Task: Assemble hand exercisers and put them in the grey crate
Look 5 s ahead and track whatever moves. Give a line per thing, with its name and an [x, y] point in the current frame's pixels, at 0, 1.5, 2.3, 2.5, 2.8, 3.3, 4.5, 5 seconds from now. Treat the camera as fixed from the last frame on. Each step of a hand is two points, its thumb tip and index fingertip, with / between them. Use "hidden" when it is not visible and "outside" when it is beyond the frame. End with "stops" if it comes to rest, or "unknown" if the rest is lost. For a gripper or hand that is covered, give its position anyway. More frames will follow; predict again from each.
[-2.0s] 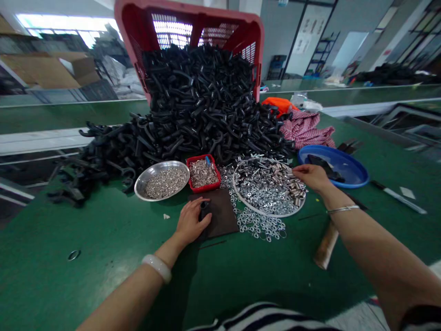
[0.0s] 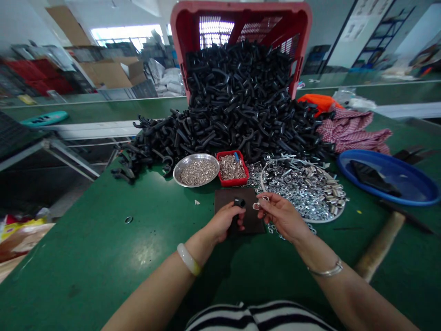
black plastic exerciser handle: [236, 211] hidden [247, 211] [247, 212] [243, 211] [244, 213] [242, 213] [248, 210]
metal coil spring: [259, 203] [265, 197] [261, 201] [269, 196] [263, 196] [257, 197] [245, 195] [245, 194]
right hand: [260, 203]/[258, 199] [267, 200]/[266, 194] [267, 201]/[268, 196] [268, 199]/[267, 193] [266, 199]/[263, 194] [262, 199]/[259, 188] [295, 177]/[293, 180] [259, 192]/[252, 194]

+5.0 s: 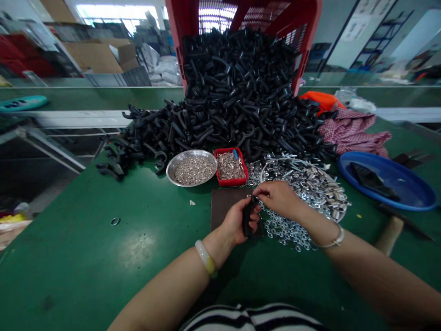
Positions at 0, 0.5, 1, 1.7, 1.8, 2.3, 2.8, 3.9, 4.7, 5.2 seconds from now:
black plastic exerciser handle: [247, 214] [243, 214] [240, 211] [238, 211] [238, 211] [236, 211] [230, 211] [232, 201] [234, 203] [235, 206]
metal coil spring: [245, 196] [245, 194] [238, 195] [237, 195] [237, 194] [236, 193] [239, 186] [227, 187] [227, 194] [236, 192]
black adjustment screw knob: hidden hidden hidden [281, 172] [279, 173] [280, 168] [235, 205] [242, 197] [241, 201] hidden
left hand: [251, 198]/[257, 203] [247, 195]/[251, 200] [247, 193]/[246, 197] [246, 193]/[245, 198] [246, 194]/[245, 198] [241, 192]/[243, 197] [226, 188]/[240, 203] [236, 191]/[235, 198] [235, 190]/[236, 201] [249, 216]/[238, 207]
right hand: [260, 195]/[252, 196] [254, 199]/[248, 192] [254, 192]/[251, 186] [289, 176]/[279, 170] [285, 176]/[276, 171] [276, 173]/[278, 164] [244, 216]/[234, 204] [246, 191]/[248, 215] [244, 196]/[244, 211] [243, 197]/[244, 210]

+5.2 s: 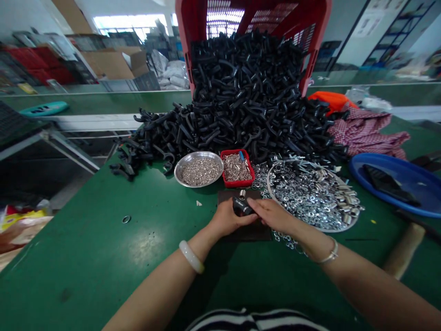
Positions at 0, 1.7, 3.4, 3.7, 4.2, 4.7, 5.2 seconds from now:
black plastic exerciser handle: [242, 208] [243, 208] [242, 199] [250, 196] [248, 216] [251, 219] [234, 218]
black plastic exerciser handle: hidden hidden hidden [161, 161] [166, 161] [172, 189] [187, 223]
metal coil spring: [243, 194] [256, 208] [255, 193] [255, 194] [255, 195] [259, 197] [246, 195]
wooden-handled hammer: [407, 248] [425, 252] hidden hidden hidden hidden hidden
left hand: [256, 219]/[244, 208] [245, 196]/[245, 198] [251, 215]/[235, 193] [265, 211]/[245, 187] [164, 173]/[174, 167] [172, 198]/[182, 195] [203, 184]/[204, 185]
right hand: [250, 198]/[250, 212] [403, 241]/[419, 230] unknown

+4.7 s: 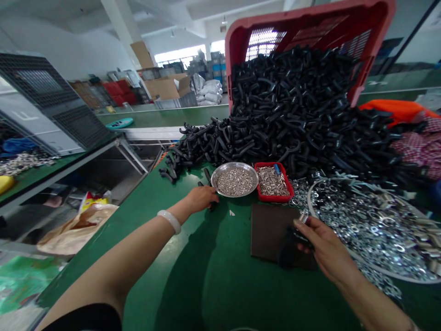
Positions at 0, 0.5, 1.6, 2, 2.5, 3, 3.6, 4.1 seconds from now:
black plastic exerciser handle: [292, 241] [275, 236] [283, 215] [283, 214] [287, 207] [282, 227] [279, 218] [279, 218]
black plastic exerciser handle: [210, 196] [231, 233] [268, 219] [270, 217] [275, 216] [273, 232] [263, 227] [263, 227]
metal coil spring: [303, 218] [291, 214] [285, 201] [287, 206] [289, 211] [293, 228] stops
left hand: [209, 205]/[217, 203] [246, 197]/[244, 197] [276, 191]/[275, 203] [285, 190]/[282, 204] [303, 226]/[281, 189] [287, 255]/[288, 211] [277, 186]/[274, 182] [276, 181]/[275, 182]
right hand: [295, 222]/[294, 223] [278, 219]/[281, 216] [278, 205]/[279, 207] [279, 207]/[284, 212] [287, 192]/[286, 200] [277, 185]/[276, 184] [277, 180]/[277, 182] [284, 188]/[284, 190]

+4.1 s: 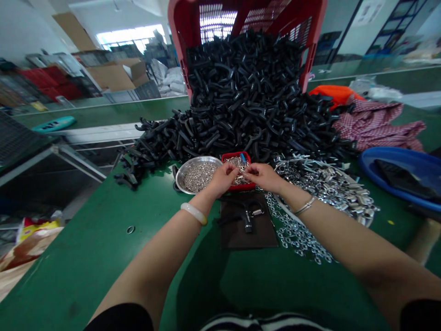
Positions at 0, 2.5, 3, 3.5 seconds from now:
black plastic exerciser handle: [231, 218] [244, 220] [244, 219] [244, 225]
wooden-handled hammer: [424, 239] [399, 251] [409, 261] [417, 270]
left hand: [239, 170]/[237, 172] [254, 239]/[253, 198] [254, 239]/[252, 196] [251, 233]/[246, 206]
right hand: [246, 176]/[247, 178] [385, 269]/[382, 238] unknown

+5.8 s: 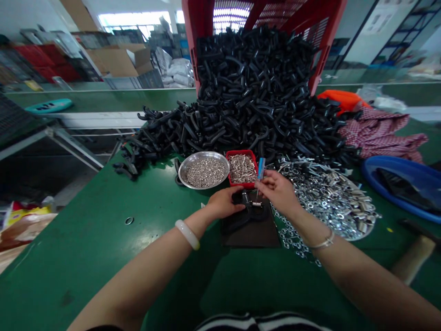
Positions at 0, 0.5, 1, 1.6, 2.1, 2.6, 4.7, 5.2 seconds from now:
black plastic exerciser handle: [247, 215] [247, 216] [246, 217] [246, 215] [246, 217] [246, 221] [211, 207] [245, 209]
black plastic exerciser handle: [237, 198] [237, 197] [236, 197] [236, 197] [235, 198] [234, 197] [207, 190] [223, 205]
metal coil spring: [257, 204] [257, 201] [254, 202] [255, 204] [255, 204] [254, 205] hidden [239, 191]
blue-handled pick: [260, 171] [278, 191] [273, 189] [268, 159] [242, 158] stops
left hand: [244, 208]/[243, 188] [245, 208]/[243, 189] [244, 206]/[241, 189] [244, 208]/[241, 190] [243, 209]/[241, 189] [243, 215]/[242, 193] [205, 188]/[218, 198] [232, 192]/[228, 198]
right hand: [255, 182]/[258, 174] [263, 194]/[270, 192] [257, 193]/[264, 188] [255, 167]/[258, 164] [261, 206]/[260, 205] [259, 206]/[261, 202] [218, 192]/[217, 194] [244, 198]/[235, 202]

